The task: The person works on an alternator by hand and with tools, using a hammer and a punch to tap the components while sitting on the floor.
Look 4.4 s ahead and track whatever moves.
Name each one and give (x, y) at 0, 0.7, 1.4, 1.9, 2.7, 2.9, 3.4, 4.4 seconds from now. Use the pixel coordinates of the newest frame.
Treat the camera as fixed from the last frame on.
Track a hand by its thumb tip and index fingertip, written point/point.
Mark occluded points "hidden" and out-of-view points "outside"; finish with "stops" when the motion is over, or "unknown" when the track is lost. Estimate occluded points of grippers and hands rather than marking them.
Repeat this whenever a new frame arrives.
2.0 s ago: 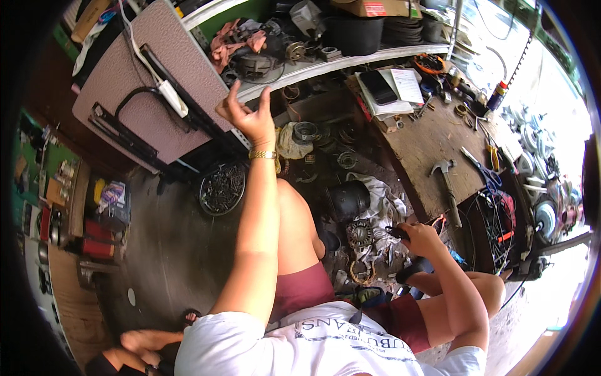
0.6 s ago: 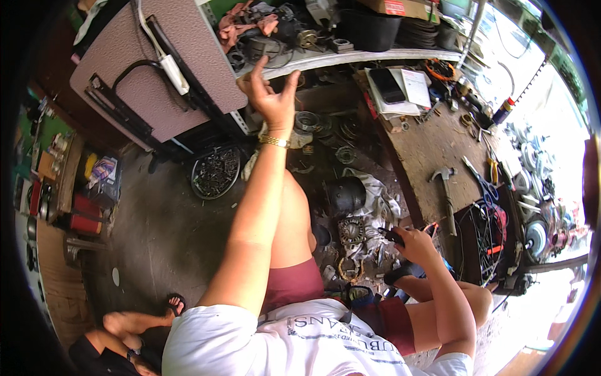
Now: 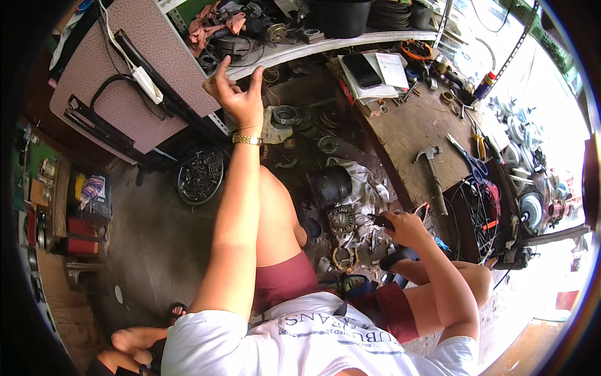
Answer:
teal-handled screwdriver: (440, 243) (440, 243) (440, 243) (440, 243) (440, 243) (440, 243) (440, 243) (445, 187)
dark hand tool with looped strap: (381, 222) (389, 218) (399, 217) (367, 229) (373, 235) stops
left hand: (261, 68)/(230, 59) (303, 82)/(296, 75) (310, 168)/(310, 167) (309, 166)/(308, 164) (258, 91)/(256, 84) (257, 105)/(254, 98) (251, 120)/(249, 115) (474, 206)/(481, 186)
right hand: (388, 231)/(385, 216) (402, 221)/(401, 214) (406, 225)/(408, 206) (362, 252)/(363, 236) (515, 232)/(518, 224) (519, 232)/(521, 223) (425, 256)/(433, 248) (514, 210)/(521, 194)

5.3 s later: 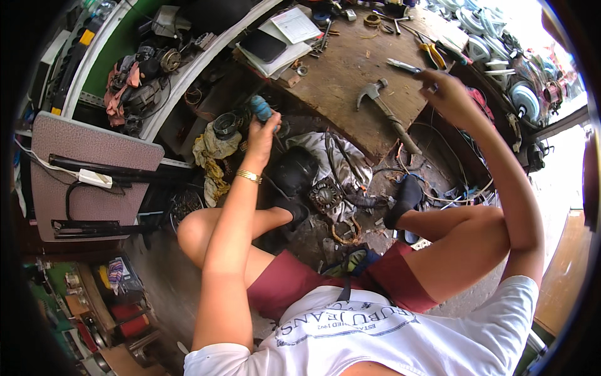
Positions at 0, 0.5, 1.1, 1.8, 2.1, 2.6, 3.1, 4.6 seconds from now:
claw hammer: (389, 114) (387, 106) (406, 95) (355, 101) (326, 4) (334, 58) (412, 57) (321, 54)
teal-handled screwdriver: (262, 111) (276, 122) (290, 127) (300, 127) (303, 127) (305, 125) (293, 121) (304, 123)
left hand: (278, 114)/(274, 113) (279, 124)/(276, 118) (295, 132)/(283, 122) (303, 135)/(294, 127) (302, 136)/(291, 126) (302, 135)/(294, 128) stops
right hand: (421, 91)/(418, 76) (397, 126)/(390, 99) (403, 99)/(402, 93) (358, 107)/(360, 103) outside (325, 62)/(335, 55) (408, 53)/(403, 68) (303, 71)/(315, 66)

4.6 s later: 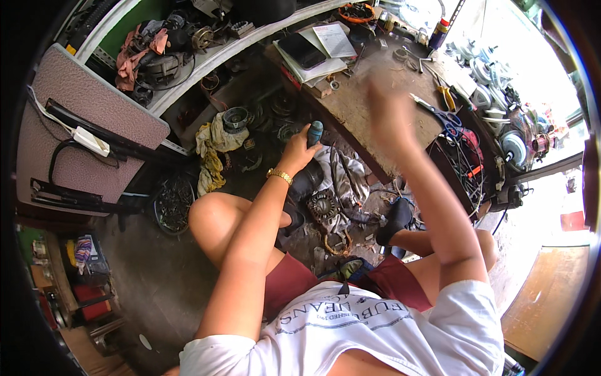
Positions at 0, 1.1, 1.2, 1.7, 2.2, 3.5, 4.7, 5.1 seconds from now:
claw hammer: (377, 80) (444, 138) (441, 138) (416, 126) stops
teal-handled screwdriver: (315, 133) (318, 139) (319, 139) (389, 119) (393, 125) (383, 121) stops
black cylindrical motor housing: (306, 179) (306, 179) (306, 179) (306, 179) (306, 179) (299, 175) stops
dark hand tool with looped strap: (359, 215) (359, 215) (359, 215) (359, 215) (350, 211) (340, 188) hidden hidden
left hand: (319, 143)/(313, 133) (324, 151)/(317, 141) (323, 151)/(316, 141) (372, 115)/(386, 110) (379, 115)/(392, 109) (269, 169)/(272, 168) (277, 171)/(277, 167) (274, 174)/(273, 171)
right hand: (358, 90)/(365, 88) (443, 138)/(435, 143) (439, 140)/(432, 143) (421, 133)/(417, 119) (357, 218)/(353, 208) (341, 196)/(342, 182) (317, 162)/(311, 148) (334, 185)/(325, 172)

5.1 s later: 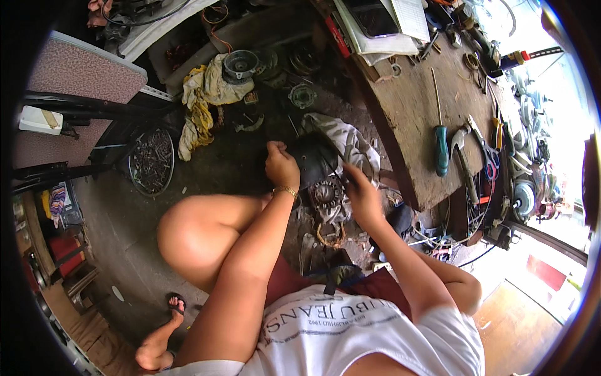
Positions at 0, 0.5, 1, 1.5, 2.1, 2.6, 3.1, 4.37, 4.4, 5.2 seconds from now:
black cylindrical motor housing: (313, 158) (316, 158) (319, 156) (316, 156) (316, 161) (310, 162) (314, 176) (321, 171) stops
dark hand tool with looped strap: hidden hidden hidden hidden hidden hidden hidden (369, 226) (364, 222) (357, 211)
left hand: (279, 148)/(279, 143) (283, 148)/(283, 143) (287, 146)/(286, 140) (286, 146)/(284, 140) (281, 147)/(281, 141) (282, 150)/(276, 142) (292, 158)/(295, 142) (290, 162)/(291, 156) stops
right hand: (353, 188)/(347, 168) (345, 174)/(341, 153) (344, 160)/(342, 142) (338, 159)/(336, 138) (343, 169)/(340, 151) (329, 150)/(326, 131) (333, 163)/(336, 146) (368, 220)/(366, 200) (367, 222)/(365, 202) (361, 211)/(361, 191)

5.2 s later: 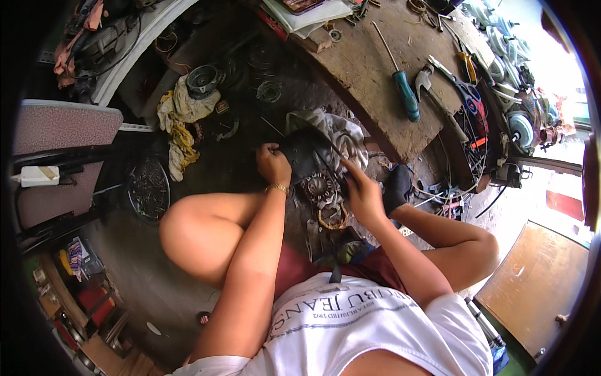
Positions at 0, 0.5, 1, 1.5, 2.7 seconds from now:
dark hand tool with looped strap: (345, 181) (356, 189) (360, 193) (368, 194) hidden
right hand: (351, 181)/(344, 161) (359, 183)/(351, 162) (363, 190)/(353, 171) (373, 190)/(361, 171) (326, 142)/(322, 130)

